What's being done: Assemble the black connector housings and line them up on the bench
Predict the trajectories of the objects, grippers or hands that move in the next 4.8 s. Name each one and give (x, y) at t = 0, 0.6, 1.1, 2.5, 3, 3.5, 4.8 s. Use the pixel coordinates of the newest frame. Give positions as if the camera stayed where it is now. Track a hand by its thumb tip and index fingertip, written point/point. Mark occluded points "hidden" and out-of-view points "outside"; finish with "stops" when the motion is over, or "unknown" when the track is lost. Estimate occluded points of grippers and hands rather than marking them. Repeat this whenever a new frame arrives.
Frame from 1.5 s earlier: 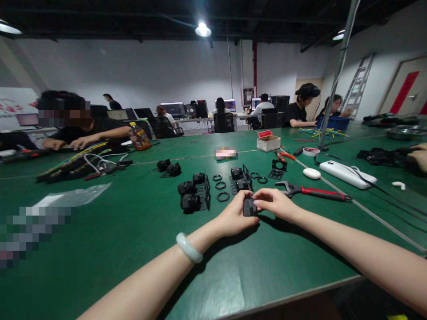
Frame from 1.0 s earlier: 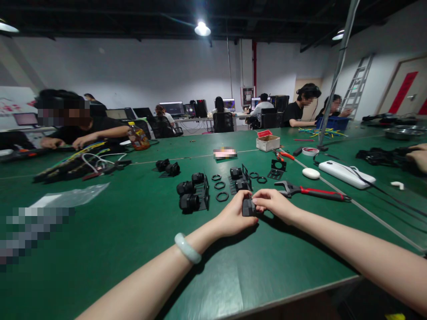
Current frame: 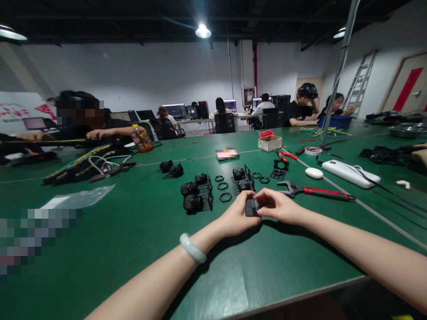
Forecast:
black connector housing with bracket: (252, 207) (252, 207) (252, 206) (243, 196) (249, 206) (250, 210) (246, 208)
red-handled adjustable wrench: (312, 191) (312, 191) (312, 191) (317, 186) (296, 192) (292, 200) (286, 206)
left hand: (258, 220)/(258, 198) (258, 220)/(258, 197) (258, 220)/(259, 198) (253, 203)/(248, 185) (247, 218)/(256, 194) (247, 206)/(255, 195) (237, 193)/(252, 196)
right hand: (261, 215)/(254, 202) (260, 214)/(255, 202) (261, 214)/(255, 202) (308, 188)/(303, 188) (290, 194)/(287, 193) (284, 202)/(282, 203) (270, 223)/(276, 208)

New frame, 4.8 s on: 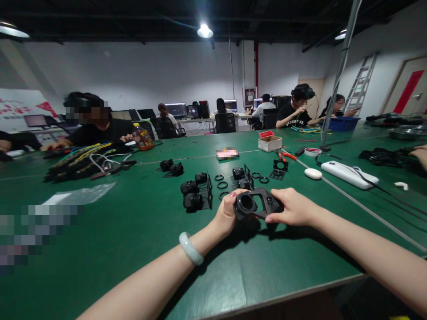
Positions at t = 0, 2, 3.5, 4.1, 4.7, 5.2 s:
black connector housing with bracket: (245, 206) (251, 207) (249, 209) (250, 210) (250, 215) (250, 210)
red-handled adjustable wrench: (284, 205) (320, 190) (317, 193) stops
left hand: (236, 191)/(251, 195) (263, 214)/(253, 196) (251, 212)/(249, 211) (252, 217)/(248, 213) (252, 223)/(248, 217) (252, 217)/(250, 213)
right hand: (268, 222)/(275, 207) (298, 180)/(307, 184) (258, 217)/(254, 207) (257, 220)/(254, 210) (258, 224)/(253, 212) (258, 220)/(254, 209)

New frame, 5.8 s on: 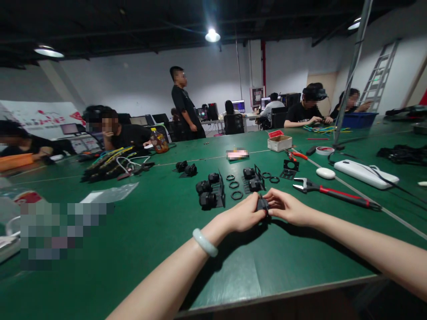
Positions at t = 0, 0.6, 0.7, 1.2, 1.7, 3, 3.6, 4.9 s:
black connector housing with bracket: (262, 205) (263, 205) (261, 205) (191, 169) (167, 189) (165, 194) stops
black connector housing with bracket: (254, 185) (254, 185) (254, 185) (254, 185) (254, 185) (256, 182) (257, 186) (262, 192)
left hand: (264, 212)/(262, 208) (271, 217)/(266, 192) (268, 218)/(266, 196) (202, 176)/(190, 163) (178, 190)/(165, 182) (256, 199)/(260, 189) (258, 200)/(265, 192) (262, 199)/(259, 192)
right hand: (269, 215)/(266, 205) (277, 197)/(271, 190) (280, 192)/(276, 188) (286, 183)/(281, 178) (284, 185)/(278, 180) (267, 194)/(260, 182) (269, 191)/(264, 189) (271, 200)/(264, 180)

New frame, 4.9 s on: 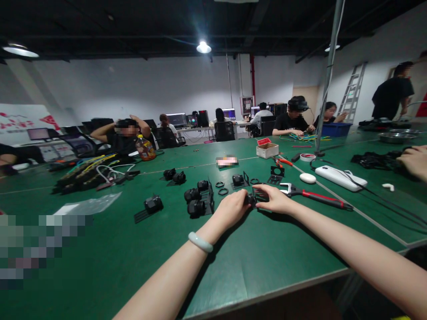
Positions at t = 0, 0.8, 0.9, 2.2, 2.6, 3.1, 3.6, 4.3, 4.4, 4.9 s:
black plastic ring nut: hidden hidden hidden hidden hidden (264, 193) (257, 202) (256, 205) stops
left hand: (251, 206)/(248, 200) (253, 208)/(254, 199) (253, 207)/(254, 199) (257, 216)/(252, 203) (256, 216)/(253, 203) (257, 216)/(253, 203) (258, 216)/(253, 202) stops
right hand: (259, 207)/(253, 188) (262, 214)/(252, 192) (263, 213)/(253, 193) (259, 211)/(252, 203) (264, 195)/(260, 187) (267, 196)/(262, 189) (263, 208)/(252, 199) (260, 212)/(254, 202) stops

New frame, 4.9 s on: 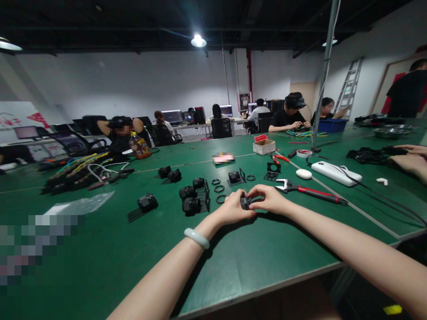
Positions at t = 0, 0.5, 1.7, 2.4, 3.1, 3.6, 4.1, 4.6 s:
right hand: (254, 208)/(249, 198) (255, 209)/(248, 198) (253, 204)/(249, 197) (255, 209)/(249, 197) (255, 211)/(249, 198) (255, 207)/(250, 199) (254, 204)/(249, 201) (253, 195)/(254, 204)

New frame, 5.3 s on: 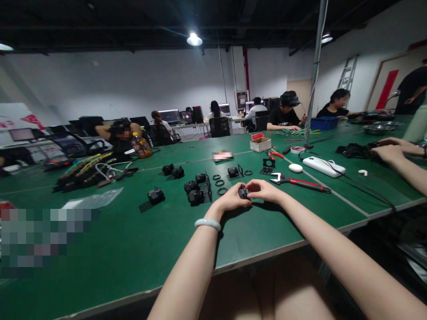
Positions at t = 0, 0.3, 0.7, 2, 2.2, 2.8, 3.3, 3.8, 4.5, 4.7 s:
right hand: (250, 198)/(246, 189) (249, 195)/(246, 191) (249, 194)/(245, 190) (248, 190)/(247, 193) (248, 188)/(249, 195) (250, 196)/(247, 188) (251, 198)/(247, 188) (250, 195)/(247, 189) (249, 192)/(246, 191) (249, 191)/(247, 193)

